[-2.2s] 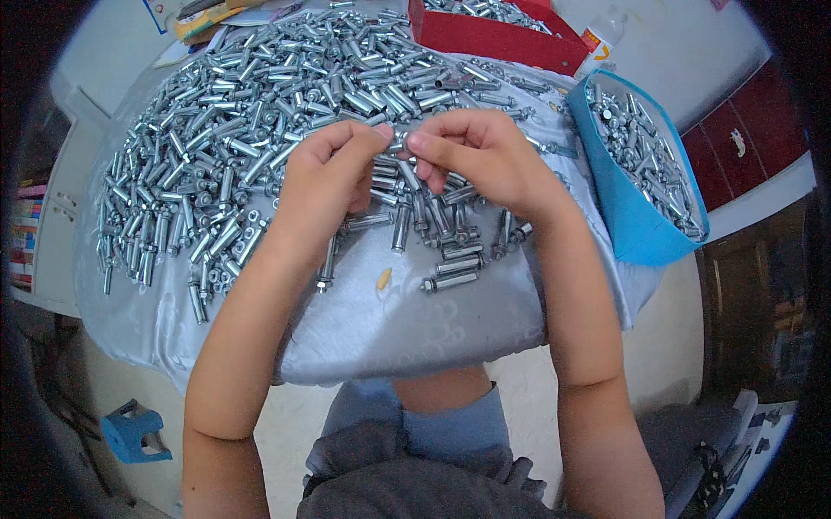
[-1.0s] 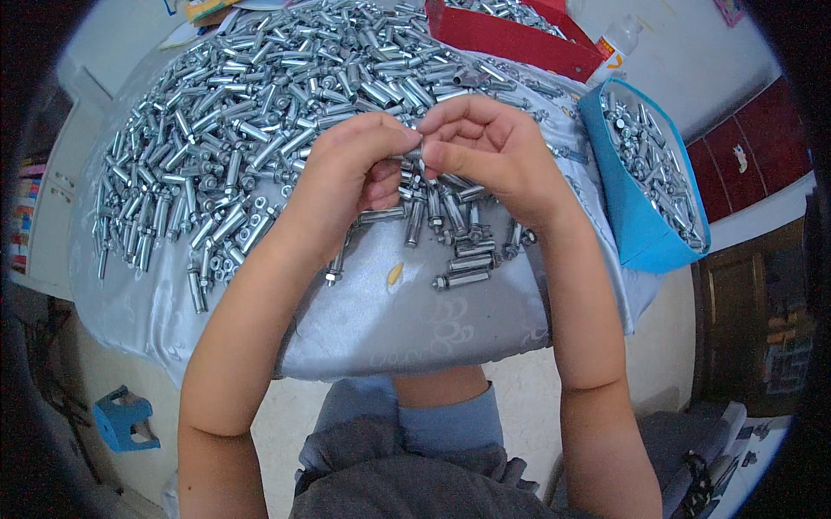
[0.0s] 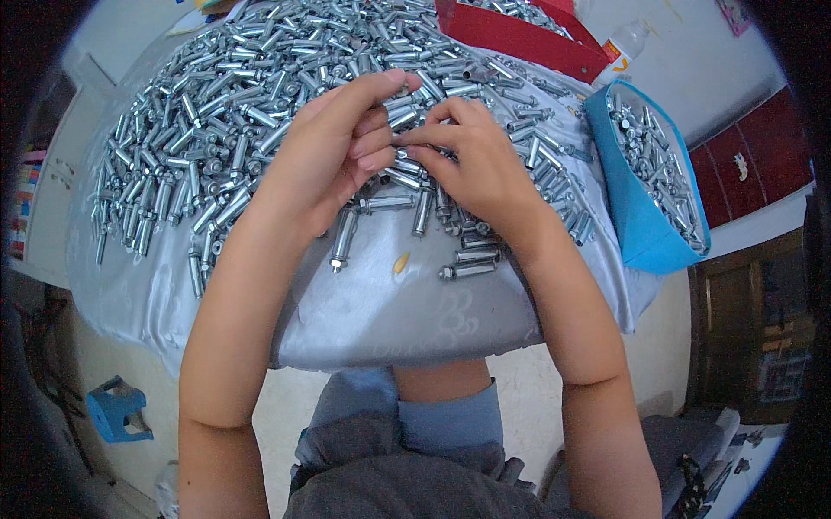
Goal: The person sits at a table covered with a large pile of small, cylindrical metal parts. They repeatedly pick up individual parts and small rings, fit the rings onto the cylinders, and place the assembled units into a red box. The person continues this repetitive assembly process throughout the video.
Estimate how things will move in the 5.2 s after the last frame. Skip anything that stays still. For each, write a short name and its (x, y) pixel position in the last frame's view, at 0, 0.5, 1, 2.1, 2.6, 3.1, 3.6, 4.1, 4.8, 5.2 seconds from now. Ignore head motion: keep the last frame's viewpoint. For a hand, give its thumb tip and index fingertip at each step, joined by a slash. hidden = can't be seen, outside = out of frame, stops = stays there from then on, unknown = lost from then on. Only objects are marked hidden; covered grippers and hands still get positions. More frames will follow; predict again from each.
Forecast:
silver sleeved expansion bolt: (396, 116) (385, 105) (407, 122) (285, 58) (288, 54) (345, 78) (413, 114) (399, 133) (387, 117) (396, 128)
small hex nut: hidden hidden hidden (316, 232) (346, 196) (384, 153) (429, 109) (416, 128) (406, 108) (417, 127)
left hand: (392, 79)/(415, 90) (389, 78)/(393, 104) (412, 104)/(398, 126) (287, 37)/(306, 46) (290, 40)/(304, 50) (315, 41)/(329, 52) (399, 95)/(413, 110) (395, 101)/(392, 133) (385, 80)/(395, 111) (383, 74)/(397, 81)
right hand: (420, 156)/(410, 143) (420, 157)/(424, 151) (435, 116)/(431, 108) (336, 240)/(333, 227) (333, 243)/(331, 241) (346, 233)/(342, 222) (433, 119)/(434, 94) (420, 127)/(413, 112) (414, 131)/(416, 103) (413, 131)/(416, 129)

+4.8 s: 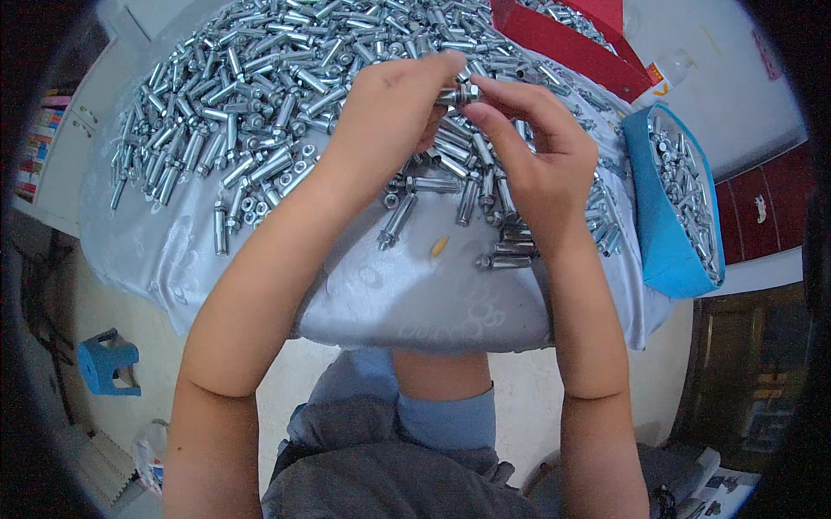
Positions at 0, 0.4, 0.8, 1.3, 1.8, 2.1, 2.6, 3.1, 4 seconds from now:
silver sleeved expansion bolt: (449, 97) (457, 109) (449, 97) (447, 105) (457, 118) (473, 105) hidden hidden hidden
small hex nut: (471, 92) (477, 113) (469, 103) (466, 110) (476, 123) hidden hidden hidden hidden
left hand: (455, 61)/(457, 94) (453, 55)/(462, 65) (449, 53)/(463, 67) (457, 66)/(457, 77) (463, 69)/(471, 87) (479, 63)/(484, 82) (506, 190)/(496, 189) outside/(409, 10) (346, 95)/(370, 76)
right hand: (476, 116)/(482, 89) (475, 115)/(475, 114) (472, 130)/(480, 99) (466, 142)/(484, 114) (467, 141)/(481, 114) (478, 110)/(471, 131) (593, 75)/(550, 94) (584, 78)/(555, 95) (625, 92)/(610, 100)

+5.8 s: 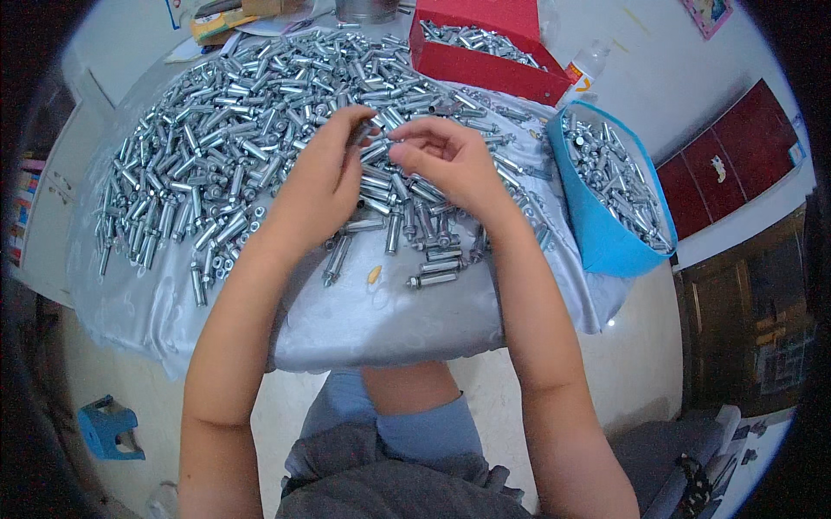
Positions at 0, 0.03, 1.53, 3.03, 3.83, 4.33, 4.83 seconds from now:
hollow metal sleeve: hidden hidden (461, 124) (452, 102) (446, 113) (472, 122) (442, 110)
left hand: (354, 150)/(367, 117) (360, 153)/(371, 116) (355, 144)/(343, 133) (368, 162)/(360, 149) (370, 165)/(362, 153) stops
right hand: (395, 153)/(393, 141) (390, 159)/(389, 146) (468, 118)/(459, 107) (467, 106)/(445, 120) (440, 109)/(426, 101) (441, 118)/(443, 110) (430, 118)/(427, 115)

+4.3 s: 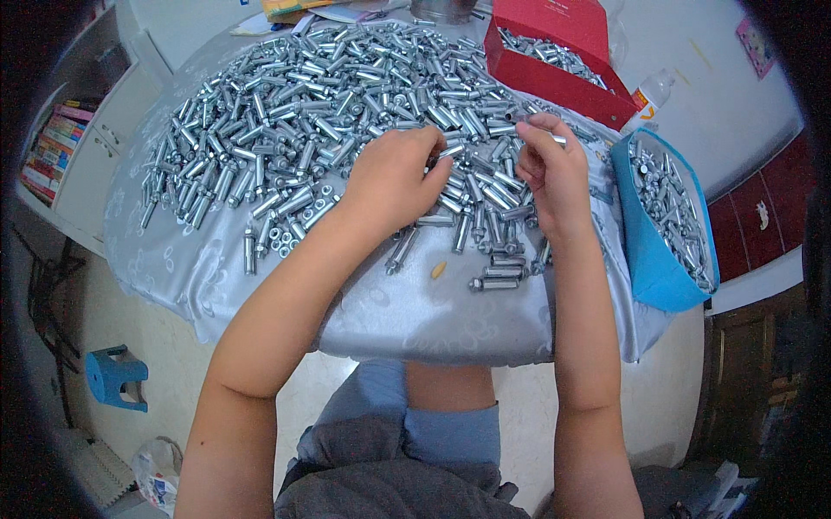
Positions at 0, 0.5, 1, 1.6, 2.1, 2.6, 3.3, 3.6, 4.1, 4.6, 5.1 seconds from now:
hollow metal sleeve: (551, 135) (524, 119) (516, 135) (527, 128) (537, 136) (528, 126) (539, 126) (549, 121) (547, 121) (540, 119) (536, 120)
left hand: (446, 162)/(438, 150) (446, 164)/(438, 153) (448, 165)/(438, 152) (446, 167)/(437, 153) (447, 167)/(438, 151) (447, 168)/(439, 152) (447, 167)/(440, 152) (443, 154)/(443, 146) (318, 256)/(287, 182) (335, 193)/(274, 120) (336, 153)/(315, 71)
right hand: (523, 126)/(524, 119) (513, 124)/(509, 121) (514, 118)/(508, 128) (511, 133)/(515, 116) (546, 110)/(523, 134) (514, 125)/(517, 123) (522, 124)/(527, 110) (528, 126)/(532, 109) (530, 121)/(534, 107) (524, 120)/(526, 105) (520, 122)/(522, 109)

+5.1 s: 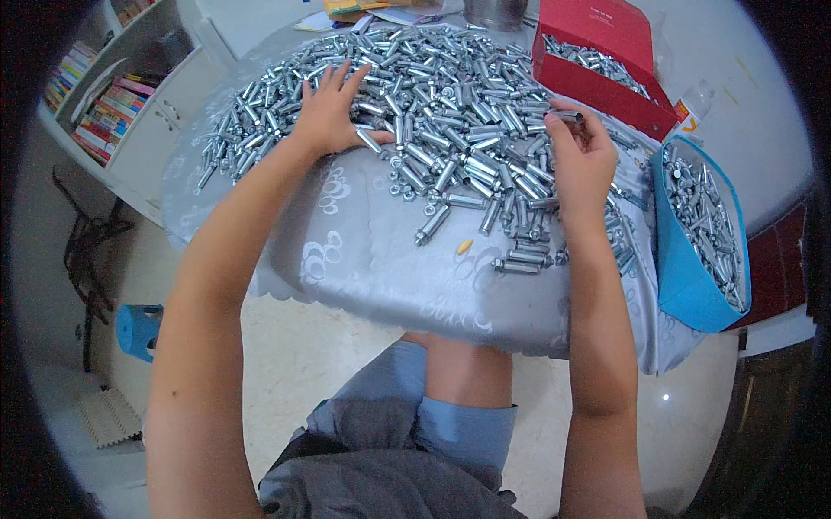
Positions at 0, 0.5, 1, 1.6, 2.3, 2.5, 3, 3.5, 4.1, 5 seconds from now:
handful of silver bolts: hidden hidden hidden (343, 59) (329, 44) (312, 22) (425, 116) (424, 113) (437, 118) (419, 92)
left hand: (386, 140)/(369, 65) (363, 90)/(349, 48) (363, 89)/(352, 56) (352, 77)/(339, 54) (339, 53)/(323, 33) (333, 32)/(313, 24) (402, 79)/(424, 91) (415, 80)/(429, 86) (436, 94)/(439, 86) (448, 98)/(442, 91)

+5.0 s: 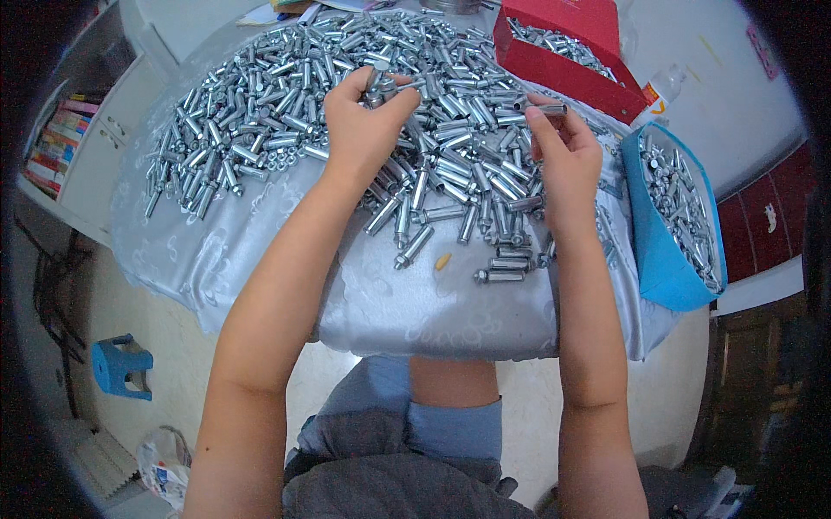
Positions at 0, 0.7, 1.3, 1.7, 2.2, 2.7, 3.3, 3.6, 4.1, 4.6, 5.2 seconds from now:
hollow metal sleeve: (549, 109) (529, 113) (504, 123) (509, 121) (491, 136) (487, 142) (441, 131) (409, 122) (400, 115) (391, 107) (436, 118)
bare threaded bolt: hidden (443, 74) (441, 118) (432, 115) (434, 123) (437, 132) hidden hidden hidden hidden hidden
left hand: (415, 95)/(406, 87) (443, 85)/(447, 79) (471, 121)/(466, 123) (468, 119)/(461, 123) (467, 128)/(454, 133) (473, 129)/(457, 137) (475, 127)/(474, 131) (449, 109)/(456, 124) (417, 85)/(424, 98) (425, 87)/(424, 100) (455, 114)/(454, 108)
right hand: (531, 112)/(530, 101) (518, 114)/(513, 102) (493, 134)/(495, 110) (492, 138)/(495, 120) (483, 148)/(480, 116) (476, 158)/(485, 136) (466, 159)/(477, 115) (493, 136)/(498, 112) (581, 106)/(578, 103) (623, 120)/(625, 117) (587, 121)/(587, 104)

